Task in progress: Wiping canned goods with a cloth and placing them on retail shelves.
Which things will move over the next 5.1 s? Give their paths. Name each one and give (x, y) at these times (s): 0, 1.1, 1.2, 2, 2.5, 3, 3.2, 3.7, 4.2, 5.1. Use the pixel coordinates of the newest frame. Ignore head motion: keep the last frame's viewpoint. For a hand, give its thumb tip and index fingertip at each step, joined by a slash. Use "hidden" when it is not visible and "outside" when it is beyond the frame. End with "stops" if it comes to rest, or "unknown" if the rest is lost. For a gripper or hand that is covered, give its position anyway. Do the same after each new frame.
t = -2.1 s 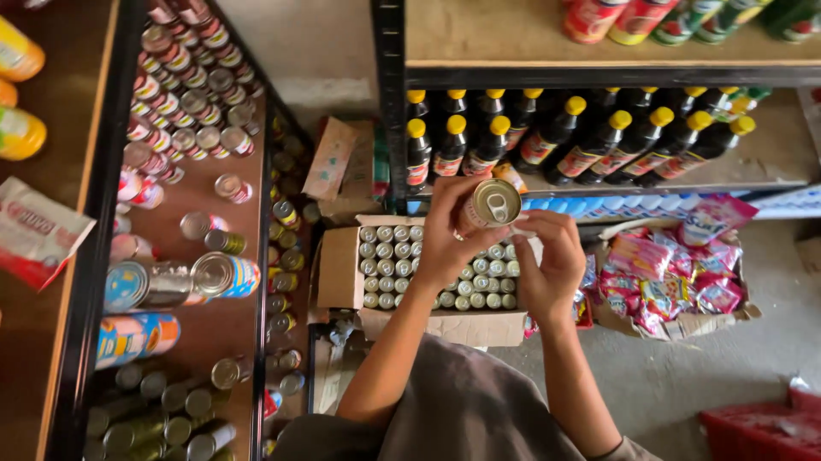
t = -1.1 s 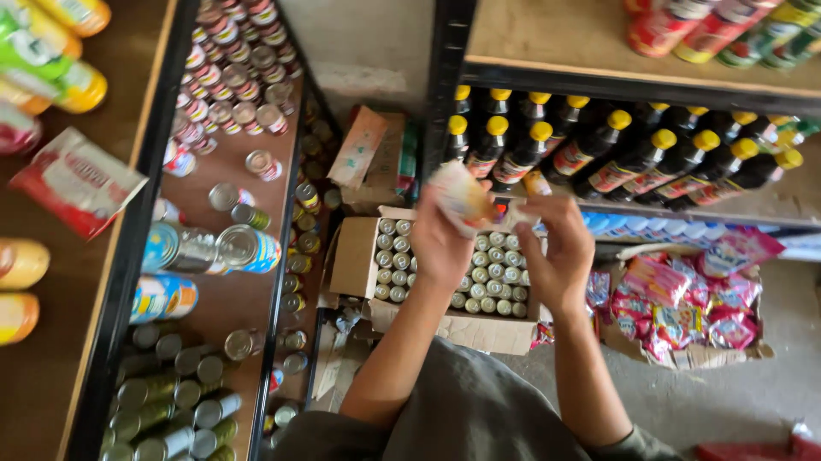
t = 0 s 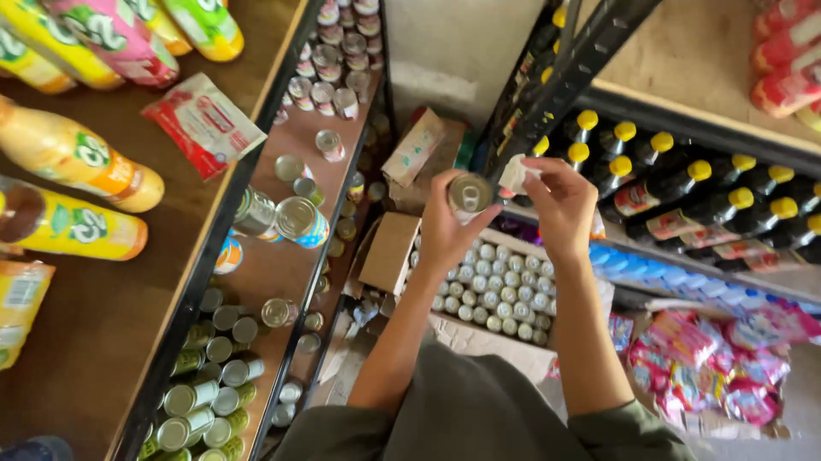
Century tuna can with gold pull-tab lid: (470, 196) (519, 210) (527, 216) (542, 220) (526, 222) (457, 196) (463, 204) (485, 208) (489, 222) (564, 236)
small white wiping cloth: (516, 174) (559, 217) (557, 208) (588, 220) (569, 219) (539, 205) (524, 202) (521, 206) (498, 208) (574, 278)
left hand: (503, 209)/(467, 173) (527, 212)/(519, 184) (534, 211)/(530, 190) (554, 222)/(546, 195) (539, 221)/(529, 197) (459, 184)/(458, 181) (466, 187)/(468, 189) (495, 215)/(483, 185) (480, 183)/(480, 198) (550, 210)/(564, 219)
right hand: (526, 180)/(526, 167) (559, 221)/(560, 205) (555, 204)/(556, 196) (604, 221)/(609, 193) (579, 222)/(585, 202) (547, 205)/(548, 200) (539, 208)/(536, 201) (533, 204)/(530, 200) (503, 223)/(499, 214) (577, 298)/(563, 287)

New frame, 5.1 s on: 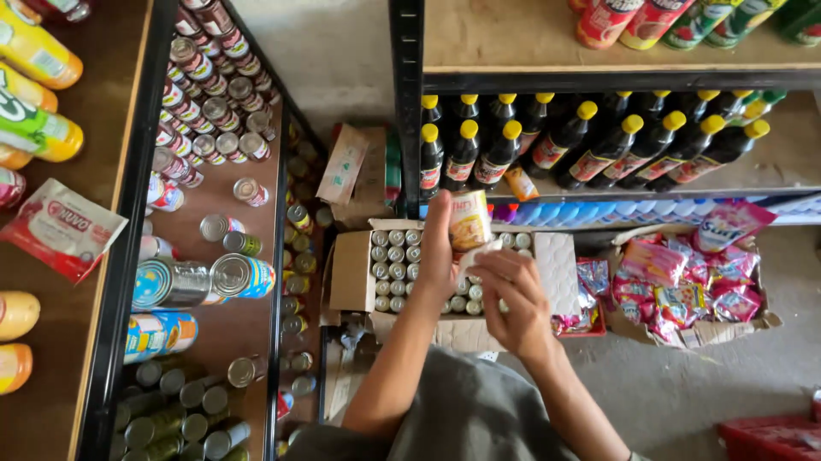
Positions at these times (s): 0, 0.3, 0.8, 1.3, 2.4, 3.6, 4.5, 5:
Century tuna can with gold pull-tab lid: (468, 220) (490, 248) (498, 235) (500, 239) (499, 230) (499, 224) (502, 235) (512, 229)
small white wiping cloth: (476, 261) (504, 218) (514, 204) (519, 209) (518, 201) (506, 212) (516, 207) (518, 214)
left hand: (445, 201)/(466, 203) (480, 217)/(492, 213) (485, 202)/(506, 201) (489, 206)/(511, 203) (493, 202)/(506, 196) (493, 189)/(517, 196) (488, 198)/(506, 200) (500, 202)/(514, 205)
right hand: (485, 279)/(467, 273) (501, 249)/(493, 228) (489, 260)/(503, 217) (490, 269)/(505, 224) (492, 265)/(501, 215) (493, 280)/(486, 232) (504, 274)/(502, 221) (506, 282)/(506, 229)

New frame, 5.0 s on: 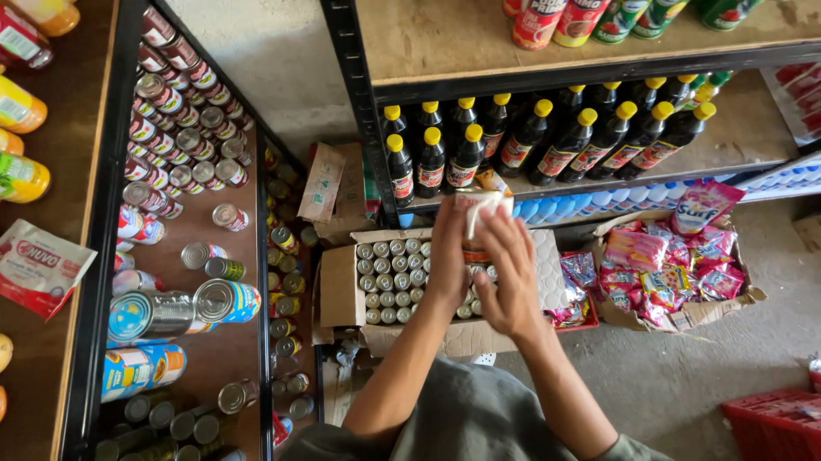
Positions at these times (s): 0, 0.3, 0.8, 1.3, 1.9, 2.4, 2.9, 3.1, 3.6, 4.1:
Century tuna can with gold pull-tab lid: (481, 225) (472, 215) (469, 219) (474, 220) (474, 222) (473, 222) (471, 222) (465, 210) (476, 220) (480, 219)
small white wiping cloth: (482, 210) (479, 226) (473, 202) (487, 190) (481, 195) (482, 191) (479, 193) (468, 210) (480, 190) (487, 183)
left hand: (466, 200)/(482, 202) (458, 200)/(478, 202) (457, 193)/(477, 195) (464, 193)/(482, 193) (461, 189)/(486, 193) (455, 198)/(477, 200) (458, 194)/(478, 190) (454, 193)/(470, 189) (465, 193)/(486, 189) (469, 194)/(485, 198)
right hand: (477, 277)/(473, 226) (466, 294)/(463, 245) (457, 272)/(457, 227) (469, 255)/(468, 205) (466, 256)/(462, 212) (469, 250)/(465, 204) (474, 253)/(467, 204) (462, 267)/(457, 223) (471, 249)/(468, 202) (483, 241)/(480, 195)

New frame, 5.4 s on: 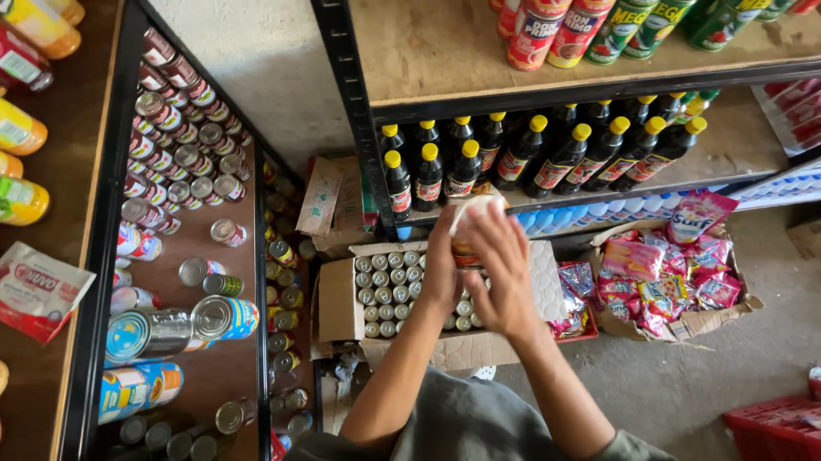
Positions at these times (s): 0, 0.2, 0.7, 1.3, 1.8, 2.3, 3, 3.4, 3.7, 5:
Century tuna can with gold pull-tab lid: (471, 233) (463, 215) (454, 219) (457, 221) (462, 220) (463, 224) (458, 219) (458, 225) (469, 237) (467, 241)
small white wiping cloth: (475, 209) (468, 243) (461, 246) (461, 249) (466, 244) (466, 237) (463, 250) (459, 230) (474, 211) (473, 221)
left hand: (459, 206)/(480, 204) (443, 206)/(462, 196) (431, 201)/(457, 197) (433, 213)/(454, 211) (445, 211)/(466, 208) (451, 213)/(469, 212) (439, 209)/(459, 208) (441, 206)/(463, 205) (455, 208)/(476, 205) (454, 213)/(479, 214)
right hand: (466, 277)/(460, 226) (458, 308)/(453, 259) (455, 306)/(448, 262) (454, 310)/(449, 265) (461, 305)/(454, 258) (464, 299)/(455, 253) (456, 306)/(448, 268) (457, 292)/(448, 245) (470, 274)/(465, 223) (467, 289)/(463, 243)

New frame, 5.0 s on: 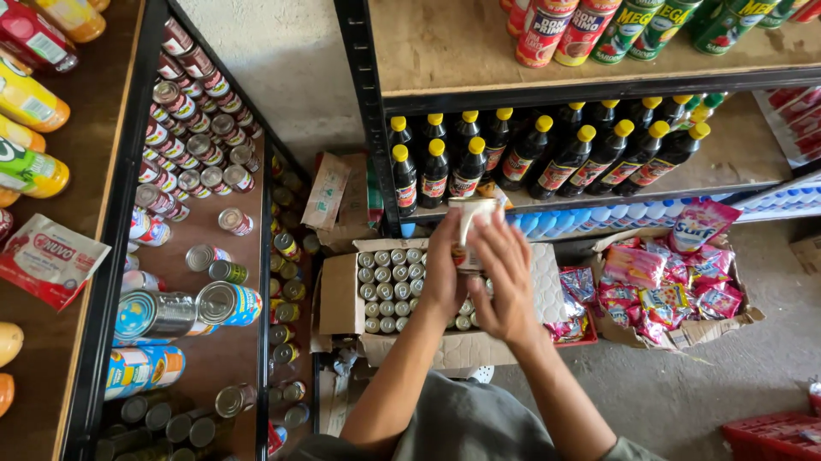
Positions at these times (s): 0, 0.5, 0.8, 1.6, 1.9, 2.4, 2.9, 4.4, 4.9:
Century tuna can with gold pull-tab lid: (471, 234) (472, 237) (470, 226) (481, 231) (489, 234) (483, 228) (485, 236) (485, 233) (478, 230)
small white wiping cloth: (477, 214) (482, 216) (488, 242) (506, 235) (491, 234) (496, 228) (489, 226) (480, 254) (491, 230)
left hand: (459, 206)/(484, 208) (465, 204)/(489, 210) (456, 205)/(484, 208) (501, 240)/(488, 203) (500, 236)/(498, 213) (495, 236)/(488, 205) (501, 243)/(495, 209) (498, 243)/(490, 214) (492, 236)/(483, 207)
right hand: (469, 281)/(467, 236) (477, 262)/(479, 219) (488, 279)/(491, 249) (525, 238)/(504, 231) (505, 243)/(487, 232) (503, 240)/(499, 234) (509, 235)/(492, 231) (492, 255)/(485, 258) (505, 235)/(494, 235)

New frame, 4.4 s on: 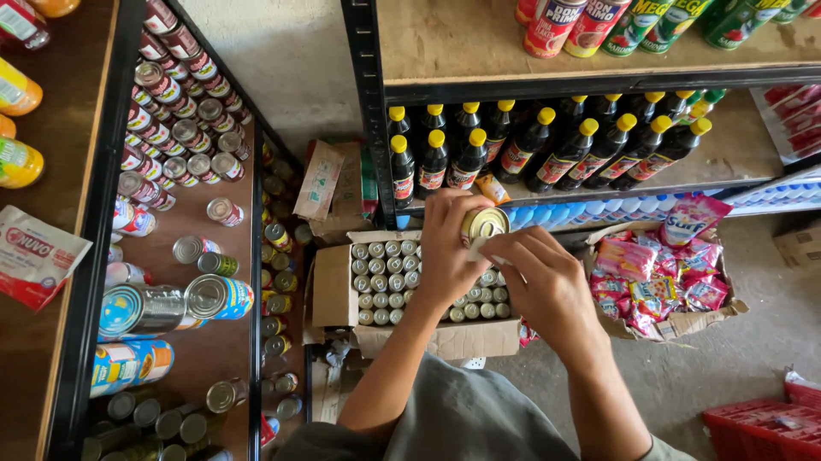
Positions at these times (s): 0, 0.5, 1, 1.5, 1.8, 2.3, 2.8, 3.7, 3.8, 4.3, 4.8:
Century tuna can with gold pull-tab lid: (484, 227) (476, 224) (481, 230) (478, 226) (477, 225) stops
small white wiping cloth: (480, 248) (490, 224) (488, 218) (481, 219) (490, 232) (493, 231) (479, 229) (487, 225) (486, 230) (494, 211) (491, 217)
left hand: (497, 236)/(489, 207) (490, 229)/(481, 200) (495, 240)/(490, 206) (494, 233)/(489, 207) (493, 234)/(484, 202) (493, 234)/(485, 199) (489, 228)/(480, 193) (491, 229)/(485, 195) (488, 234)/(483, 191) (484, 229)/(476, 191) (495, 232)/(484, 195)
right hand: (491, 249)/(485, 253) (505, 228)/(494, 229) (506, 219)/(491, 218) (490, 230)/(471, 234) (505, 234)/(489, 230) (501, 232)/(491, 230) (499, 231)/(483, 229) (500, 226)/(488, 228) (499, 238)/(489, 239) (501, 219)/(492, 216) (505, 230)/(474, 216)

